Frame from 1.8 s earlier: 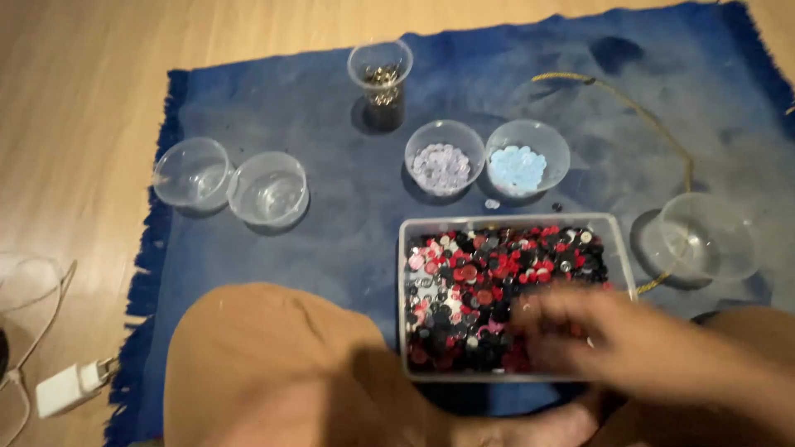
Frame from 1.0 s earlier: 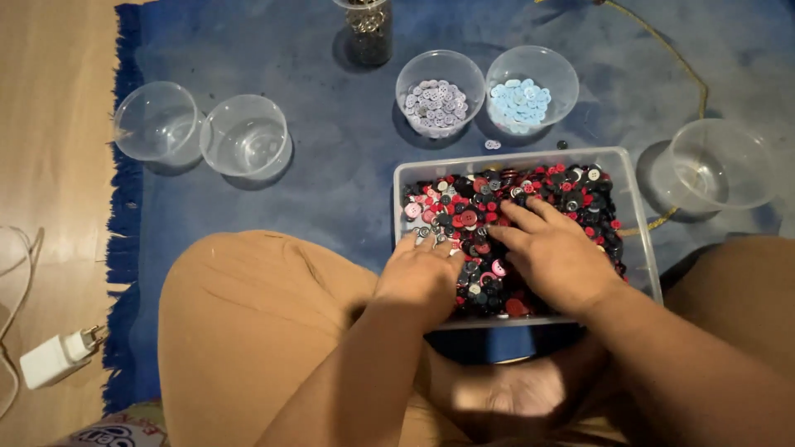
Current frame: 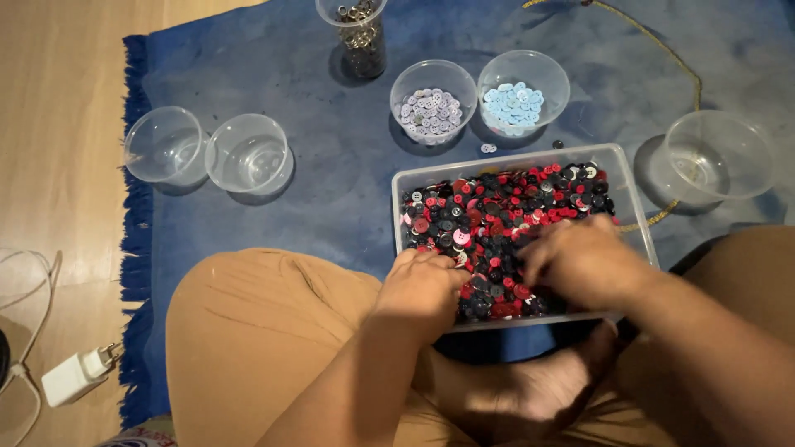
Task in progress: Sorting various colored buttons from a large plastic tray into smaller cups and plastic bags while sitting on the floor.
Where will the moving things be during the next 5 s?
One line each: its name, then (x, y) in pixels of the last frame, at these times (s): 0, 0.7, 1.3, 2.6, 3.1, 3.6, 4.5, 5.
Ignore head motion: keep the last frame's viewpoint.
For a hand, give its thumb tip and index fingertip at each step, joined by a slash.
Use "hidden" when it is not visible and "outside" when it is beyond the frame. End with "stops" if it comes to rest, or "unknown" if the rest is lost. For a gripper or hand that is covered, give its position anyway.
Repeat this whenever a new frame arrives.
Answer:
red plastic tub of small bags: (134, 438) (134, 438) (134, 438) (134, 438) (134, 438) (134, 438) outside (270, 144)
small dark button with pale side: hidden (515, 227) (526, 227) hidden (451, 223) (178, 355) (144, 188) (490, 217)
left hand: (454, 293)/(463, 285) (494, 253)/(489, 233) (521, 246)/(519, 239) (477, 264)/(450, 197) (411, 241)/(410, 213) (204, 397)/(70, 400) (111, 216)/(129, 207) (323, 202)/(331, 209)
right hand: (545, 278)/(537, 289) (529, 232)/(519, 214) (540, 226)/(530, 223) (492, 270)/(485, 260) (450, 232)/(454, 228) (184, 359)/(186, 350) (149, 193)/(154, 191) (501, 217)/(495, 222)

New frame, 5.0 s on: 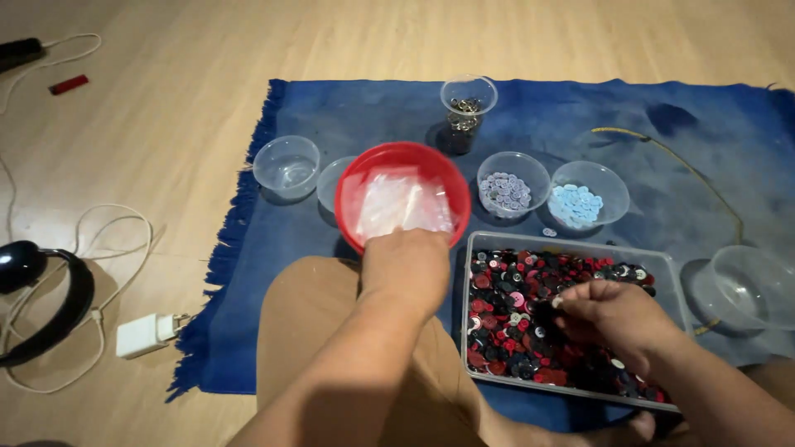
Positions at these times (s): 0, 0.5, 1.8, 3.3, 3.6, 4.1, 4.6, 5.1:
red plastic tub of small bags: (402, 199) (444, 232) (452, 232) stops
small clear plastic bag: hidden hidden (409, 193) (551, 328) (546, 327) (544, 337) (567, 331) (533, 322)
small dark button with pale side: (558, 302) (587, 310) (597, 324) hidden hidden hidden hidden hidden
left hand: (430, 255)/(429, 261) (415, 233)/(429, 213) (409, 193)/(408, 198) (545, 323)/(552, 333) (543, 338)/(553, 346) (531, 348)/(536, 341) (578, 399)/(570, 316) (528, 338)/(536, 312)
right hand: (569, 304)/(562, 307) (584, 327)/(580, 316) (607, 337)/(597, 334) (558, 357)/(559, 359) (573, 350)/(573, 360) (560, 360)/(556, 347) (580, 357)/(577, 372) (582, 345)/(574, 303)

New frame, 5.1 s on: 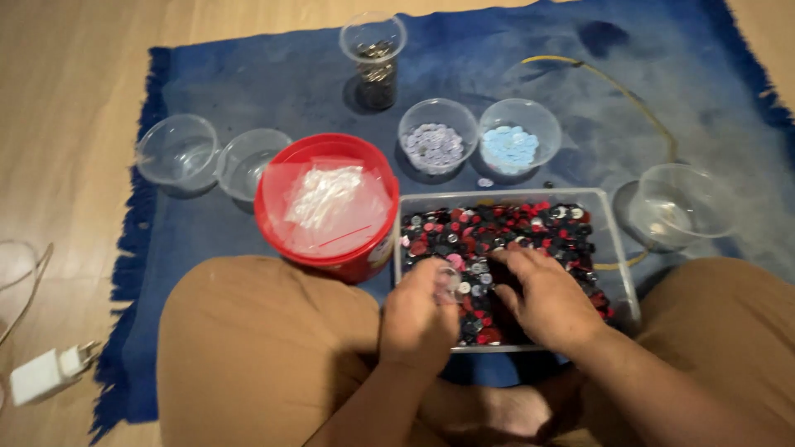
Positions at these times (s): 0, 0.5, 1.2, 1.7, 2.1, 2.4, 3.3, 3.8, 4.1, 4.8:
small clear plastic bag: (447, 283) (448, 293) (461, 289) (470, 288) (474, 304) (463, 292) (461, 295) (464, 299) (468, 313) (478, 297)
small dark button: hidden hidden (526, 246) (496, 275) hidden hidden hidden hidden hidden hidden
small dark button: hidden hidden hidden hidden hidden hidden (545, 269) (530, 261) hidden hidden
left hand: (442, 300)/(449, 272) (470, 297)/(455, 274) (472, 298)/(466, 273) (479, 305)/(475, 285) (482, 306)/(475, 289) (497, 302)/(465, 266) (481, 312)/(468, 271) (480, 316)/(471, 275) (475, 317)/(468, 291) (516, 304)/(483, 264)
right hand: (505, 295)/(495, 254) (507, 283)/(506, 277) (534, 249)/(534, 256) (518, 274)/(509, 276) (485, 299)/(477, 299) (513, 274)/(491, 258) (550, 258)/(550, 248) (542, 269)/(535, 259) (487, 305)/(475, 302) (515, 305)/(497, 295)

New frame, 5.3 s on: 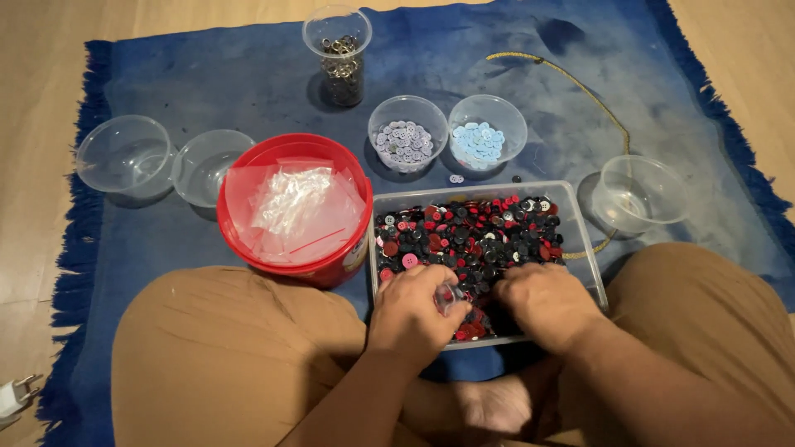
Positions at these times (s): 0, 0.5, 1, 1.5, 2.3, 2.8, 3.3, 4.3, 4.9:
small clear plastic bag: (448, 298) (446, 295) (456, 305) (438, 301) (441, 304) (437, 310) (439, 296) (448, 302) (443, 313)
left hand: (466, 308)/(455, 285) (460, 308)/(451, 278) (466, 330)/(461, 299) (458, 313)/(447, 286) (457, 320)/(446, 283) (445, 322)/(442, 293) (459, 308)/(445, 279) (467, 331)/(456, 276) (465, 326)/(454, 294)
right hand: (510, 298)/(508, 304) (516, 276)/(517, 276) (490, 293)/(486, 293) (504, 262)/(502, 257) (464, 304)/(457, 300) (447, 316)/(444, 307) (486, 269)/(477, 259) (469, 305)/(466, 298) (461, 309)/(450, 308)

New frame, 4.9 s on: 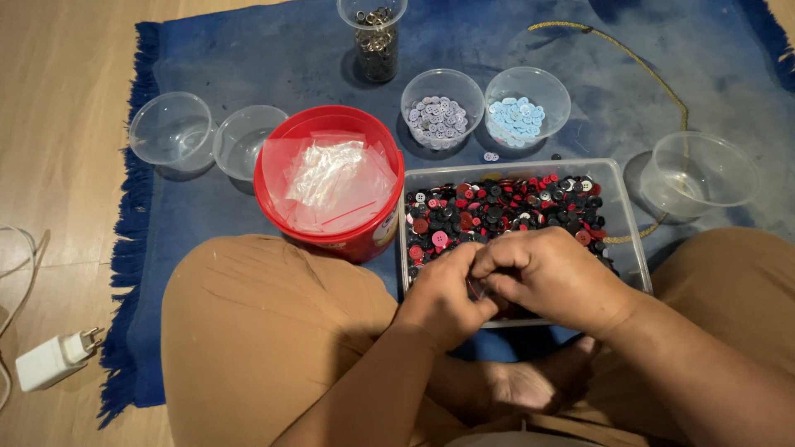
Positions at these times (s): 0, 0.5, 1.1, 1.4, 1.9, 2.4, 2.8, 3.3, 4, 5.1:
small clear plastic bag: (476, 288) (478, 276) (477, 280) (479, 283) (478, 294) (475, 272) (474, 281) (473, 280) (471, 284) (468, 287)
small dark button: hidden hidden (540, 249) (498, 278) hidden hidden hidden hidden hidden hidden
left hand: (499, 302)/(488, 270) (494, 303)/(484, 254) (493, 305)/(484, 259) (496, 310)/(488, 260) (496, 307)/(487, 272) (490, 292)/(483, 252) (490, 301)/(482, 262) (488, 299)/(481, 260) (490, 299)/(483, 267) (481, 297)/(475, 256)
right hand: (494, 284)/(483, 283) (579, 248)/(574, 242) (551, 249)/(544, 254) (509, 288)/(507, 292) (475, 284)/(480, 287) (561, 229)/(551, 215) (538, 257)/(528, 246) (550, 250)/(527, 242) (494, 281)/(475, 271) (483, 283)/(465, 283)

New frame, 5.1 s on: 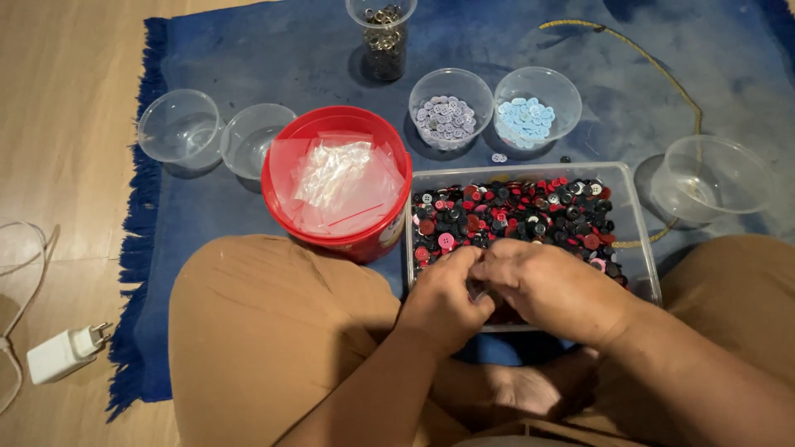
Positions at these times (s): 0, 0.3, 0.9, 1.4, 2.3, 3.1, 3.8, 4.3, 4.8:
left hand: (489, 299)/(483, 257) (501, 307)/(496, 265) (507, 307)/(491, 277) (500, 307)/(493, 271) (496, 301)/(485, 277) (496, 306)/(491, 270) (500, 309)/(493, 274) (500, 305)/(488, 284) (490, 283)/(491, 256)
right hand: (491, 284)/(473, 284) (513, 268)/(505, 268) (517, 271)/(495, 257) (532, 248)/(528, 239) (486, 288)/(494, 290) (532, 274)/(519, 267) (501, 279)/(493, 282) (488, 293)/(482, 293) (502, 270)/(491, 265)

